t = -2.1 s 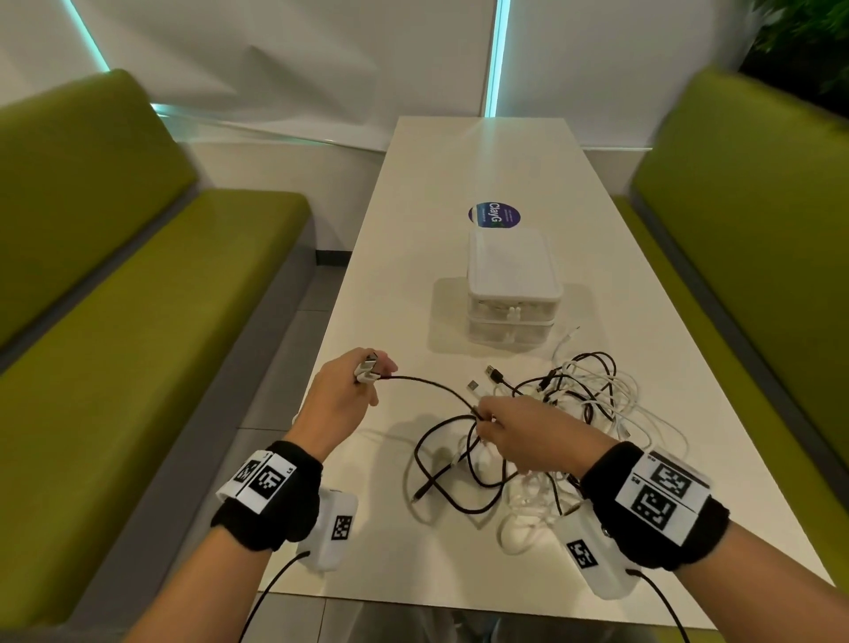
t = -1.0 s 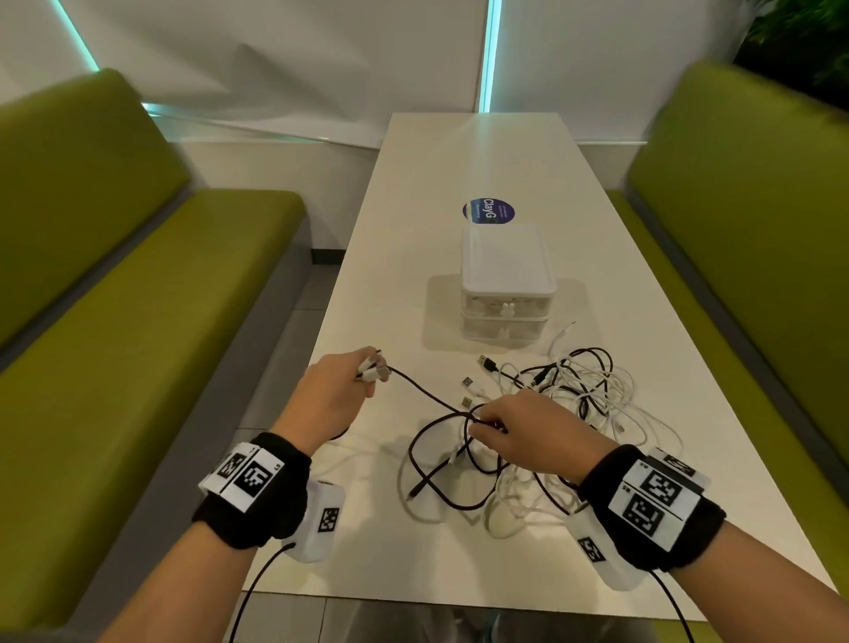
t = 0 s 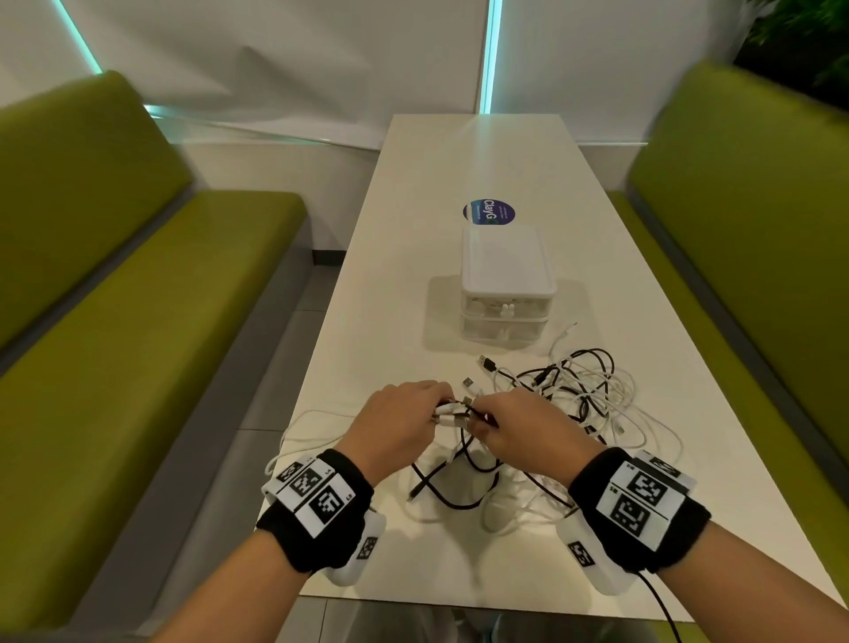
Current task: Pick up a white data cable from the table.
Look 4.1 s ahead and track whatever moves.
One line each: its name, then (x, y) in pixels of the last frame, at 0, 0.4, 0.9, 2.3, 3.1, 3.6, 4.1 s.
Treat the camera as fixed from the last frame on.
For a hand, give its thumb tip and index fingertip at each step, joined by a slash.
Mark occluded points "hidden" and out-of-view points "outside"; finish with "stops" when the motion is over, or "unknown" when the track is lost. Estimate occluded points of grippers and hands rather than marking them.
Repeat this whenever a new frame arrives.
bunch of USB cables: (448, 414) (387, 381) (383, 375) (420, 393) (397, 373) (457, 420) (407, 348)
thin black data cable: (468, 412) (431, 393) (429, 380) (449, 401) (441, 389) (376, 377) (452, 371)
left hand: (425, 410)/(447, 408) (365, 389)/(388, 393) (356, 378)/(389, 353) (393, 394)/(445, 359) (373, 378)/(395, 377) (428, 416)/(456, 402) (386, 357)/(409, 345)
right hand: (467, 421)/(481, 434) (464, 432)/(499, 451) (468, 418)/(495, 435) (463, 417)/(493, 439) (469, 418)/(504, 441) (474, 423)/(497, 440) (470, 402)/(503, 425)

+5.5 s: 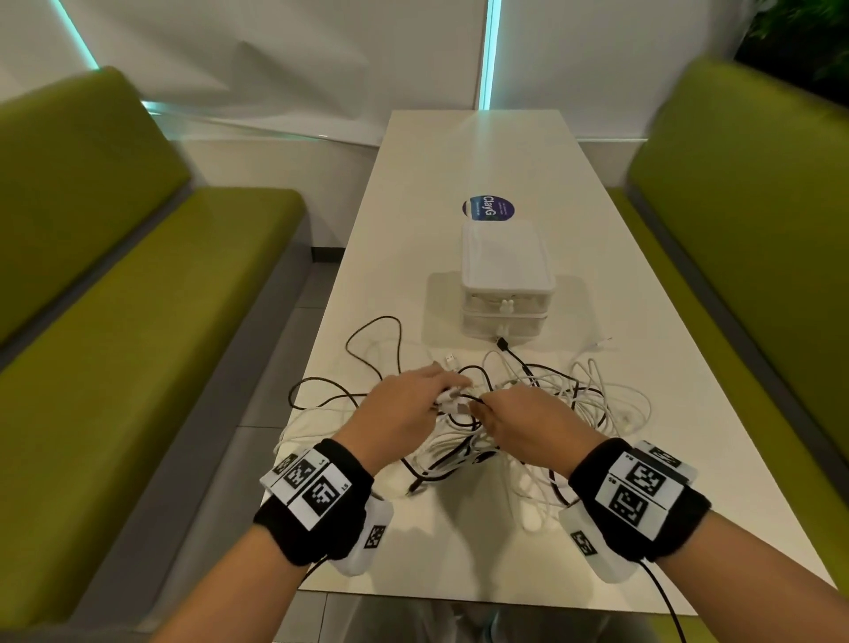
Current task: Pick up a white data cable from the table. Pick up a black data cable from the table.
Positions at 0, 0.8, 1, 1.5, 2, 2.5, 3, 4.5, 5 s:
bunch of USB cables: (451, 399) (367, 366) (324, 361) (191, 342) (249, 365) (345, 404) (441, 389) (369, 362) (376, 363)
thin black data cable: (375, 331) (407, 385) (362, 384) (233, 366) (247, 446) hidden hidden hidden hidden
black data cable: (544, 370) (544, 370) (544, 370) (544, 370) (544, 370) (544, 370) (544, 370) (400, 365) (406, 372)
left hand: (421, 401)/(470, 377) (340, 376)/(354, 382) (293, 372)/(312, 375) (167, 367)/(181, 369) (227, 380)/(248, 386) (327, 419)/(361, 417) (425, 399)/(446, 388) (389, 342)/(428, 333) (398, 351)/(426, 334)
right hand: (468, 402)/(490, 427) (428, 418)/(455, 422) (421, 413)/(446, 425) (393, 426)/(384, 416) (357, 422)/(362, 416) (427, 382)/(386, 366) (502, 415)/(513, 424) (396, 377)/(386, 377) (397, 371)/(388, 387)

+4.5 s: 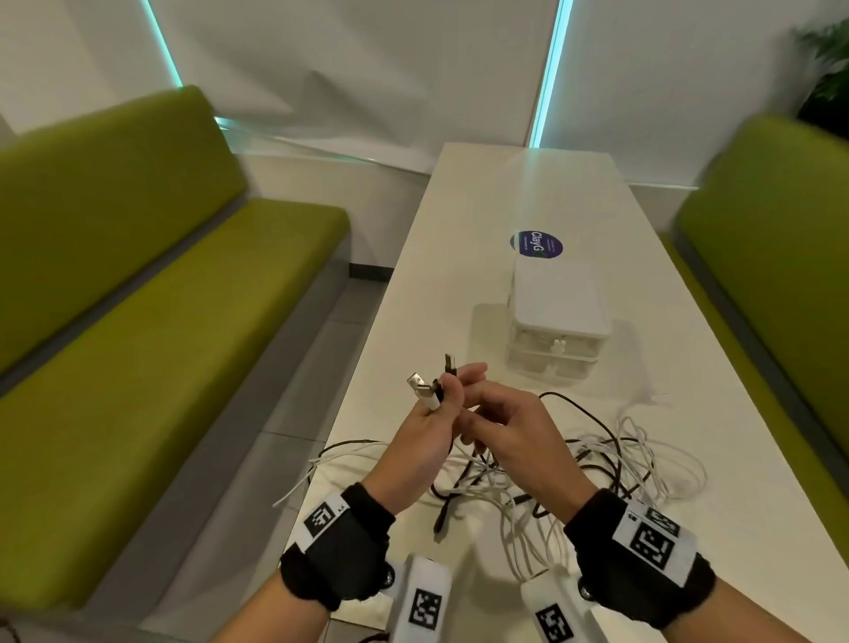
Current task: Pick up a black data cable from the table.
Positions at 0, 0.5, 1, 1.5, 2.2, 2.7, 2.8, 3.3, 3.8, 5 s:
bunch of USB cables: (426, 391) (433, 393) (426, 403) (424, 410) (422, 412) (384, 387) (356, 374) (472, 437) (383, 363) (377, 375)
black data cable: (458, 398) (464, 406) (461, 429) (456, 439) (455, 441) (445, 425) (448, 429) (493, 443) (462, 404) (467, 411)
left hand: (451, 375)/(486, 369) (461, 385)/(481, 369) (456, 393)/(494, 394) (447, 392)/(496, 402) (462, 402)/(498, 408) (405, 365)/(458, 418) (368, 348)/(412, 404) (483, 443)/(459, 480) (420, 351)/(428, 394) (417, 345)/(431, 377)
right hand: (453, 410)/(443, 409) (455, 404)/(445, 420) (455, 433)/(440, 426) (449, 444)/(448, 449) (451, 430)/(435, 424) (450, 438)/(466, 469) (456, 446)/(495, 475) (468, 459)/(478, 463) (482, 430)/(518, 455) (494, 438)/(513, 461)

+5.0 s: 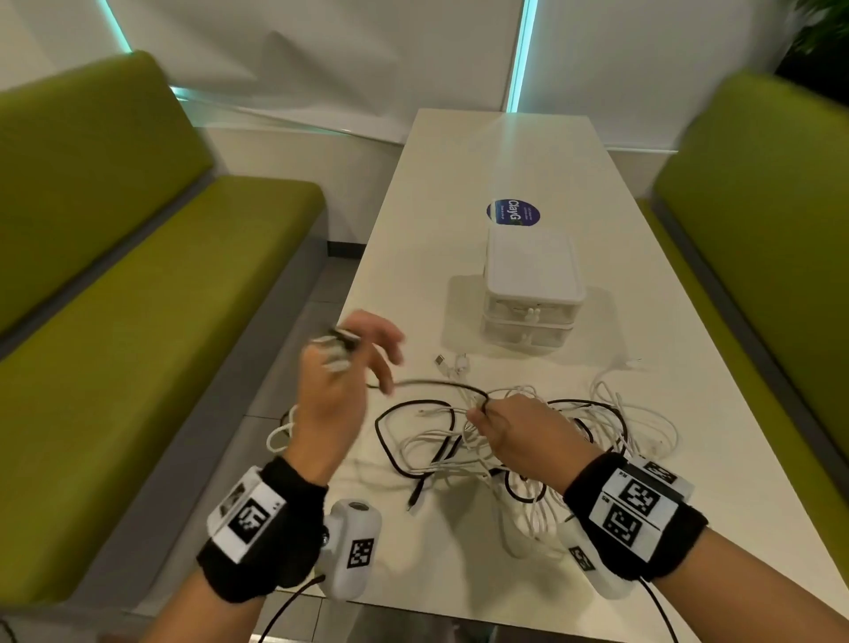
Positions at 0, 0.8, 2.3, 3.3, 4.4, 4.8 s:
bunch of USB cables: (336, 350) (463, 415) (327, 352) (492, 420) (494, 410) (418, 335)
black data cable: (438, 383) (484, 455) (421, 377) (413, 378) (518, 419) (482, 369)
left hand: (378, 317)/(393, 349) (484, 415)/(496, 370) (363, 352)/(379, 320) (462, 423)/(499, 379) (467, 406)/(494, 394) (397, 341)/(421, 341)
right hand: (468, 409)/(488, 431) (489, 444)/(482, 460) (483, 436)/(496, 441) (505, 413)/(502, 404) (493, 420)/(522, 443) (509, 384)/(538, 423)

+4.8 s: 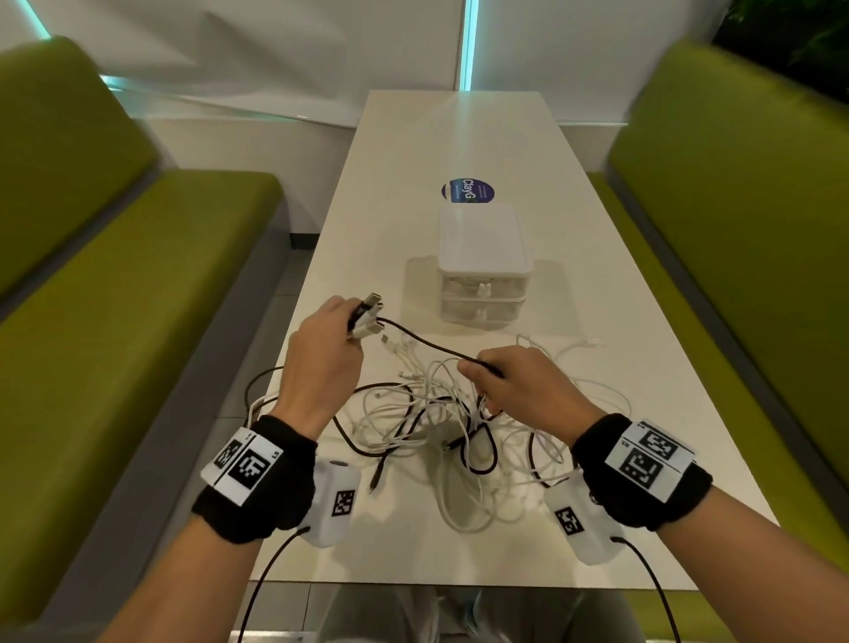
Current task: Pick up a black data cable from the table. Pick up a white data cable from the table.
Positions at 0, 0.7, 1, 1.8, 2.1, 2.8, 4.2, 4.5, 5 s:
bunch of USB cables: (366, 317) (429, 346) (395, 329) (289, 320) (217, 322) (224, 368) (340, 338) (345, 342) (324, 342)
black data cable: (431, 345) (462, 352) (450, 338) (343, 321) (275, 334) hidden hidden hidden hidden
white data cable: hidden hidden hidden hidden hidden (382, 355) (379, 353) (379, 378) (367, 375)
left hand: (345, 324)/(370, 322) (400, 352)/(427, 330) (368, 341)/(398, 331) (280, 333)/(309, 329) (196, 338)/(213, 343) (208, 390)/(234, 400) (364, 319)/(406, 339) (366, 324)/(405, 326) (353, 316)/(409, 335)
right hand: (458, 357)/(489, 392) (469, 379)/(474, 384) (477, 400)/(469, 379) (357, 346)/(358, 346) (305, 384)/(309, 383) (325, 409)/(334, 416) (377, 343)/(362, 344) (377, 358)/(358, 373) (370, 389)/(345, 371)

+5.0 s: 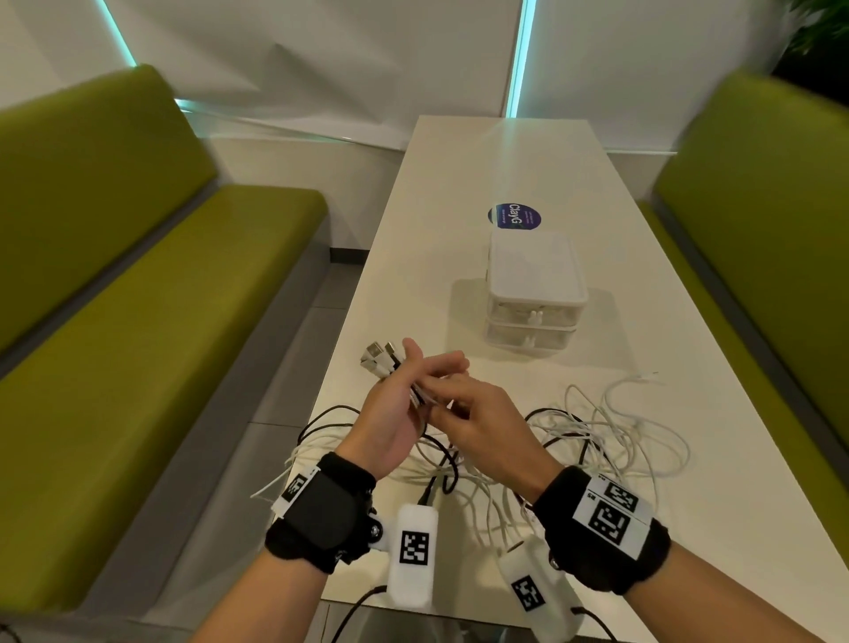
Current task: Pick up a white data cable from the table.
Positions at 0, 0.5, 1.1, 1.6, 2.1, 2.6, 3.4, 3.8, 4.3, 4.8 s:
bunch of USB cables: (382, 362) (369, 337) (296, 258) (456, 401) (388, 340) (467, 397) (420, 345) (399, 355) (472, 420) (434, 369)
white data cable: (422, 398) (428, 391) (428, 321) (482, 395) (466, 356) (480, 384) (469, 367) (461, 360) (494, 423) (480, 383)
left hand: (413, 338)/(464, 360) (400, 314)/(467, 353) (343, 218)/(400, 297) (456, 408)/(449, 424) (394, 340)/(407, 367) (439, 403)/(498, 362) (403, 351)/(430, 360) (376, 365)/(402, 343) (446, 421)/(478, 413) (414, 381)/(440, 379)
right hand: (425, 412)/(403, 392) (422, 422)/(433, 442) (442, 328)/(488, 352) (472, 395)/(476, 409) (508, 393)/(489, 407) (484, 404)/(491, 424) (491, 401)/(508, 432) (493, 405)/(517, 442) (487, 423)/(510, 443) (494, 419)/(515, 434)

